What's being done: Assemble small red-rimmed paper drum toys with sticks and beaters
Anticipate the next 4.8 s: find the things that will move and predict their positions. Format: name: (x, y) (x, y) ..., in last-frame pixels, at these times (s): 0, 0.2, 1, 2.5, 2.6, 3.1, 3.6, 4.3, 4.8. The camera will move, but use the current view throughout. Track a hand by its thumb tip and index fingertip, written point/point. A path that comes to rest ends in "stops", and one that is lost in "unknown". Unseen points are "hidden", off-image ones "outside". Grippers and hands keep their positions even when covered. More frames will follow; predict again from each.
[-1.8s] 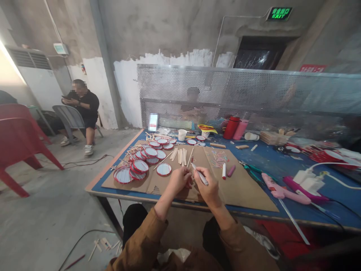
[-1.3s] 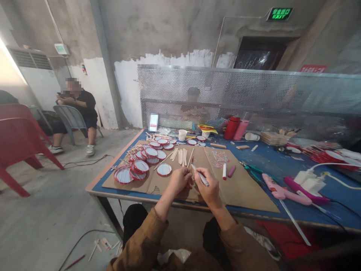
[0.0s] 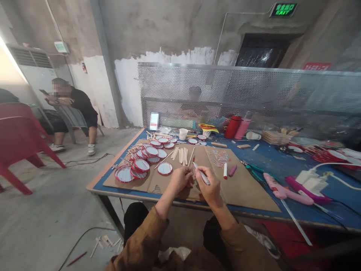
grey marker pen: (202, 175) (203, 178) (204, 176) (205, 178) (206, 178) (204, 172) (208, 168) (216, 176) (214, 177)

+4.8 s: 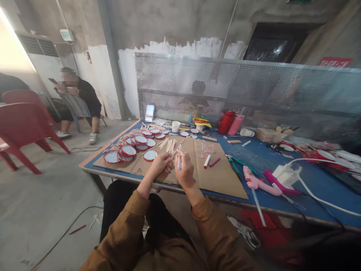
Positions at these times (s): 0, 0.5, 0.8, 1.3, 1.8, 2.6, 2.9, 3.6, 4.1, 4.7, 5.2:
grey marker pen: (179, 159) (183, 155) (178, 157) (187, 160) (192, 166) (219, 160) (215, 161) stops
white marker with red end: (207, 161) (207, 161) (207, 161) (207, 161) (207, 161) (207, 161) (207, 161) (202, 157) (185, 167) (182, 166) (182, 167)
left hand: (176, 158)/(173, 160) (175, 159)/(173, 161) (174, 160)/(173, 162) (175, 163)/(175, 165) stops
right hand: (178, 157)/(177, 150) (182, 154)/(181, 148) (179, 156)/(178, 150) (185, 158)/(184, 157) (191, 159)/(191, 163) (226, 161)/(219, 156) (224, 156)/(220, 154) (200, 157)/(198, 158) (180, 163)/(179, 163) stops

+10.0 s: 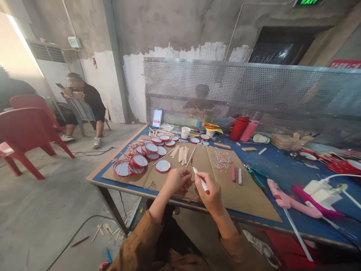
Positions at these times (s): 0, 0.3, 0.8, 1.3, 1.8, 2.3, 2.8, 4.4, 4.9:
white marker with red end: (202, 181) (201, 182) (200, 182) (201, 183) (201, 183) (201, 183) (205, 178) hidden (219, 188)

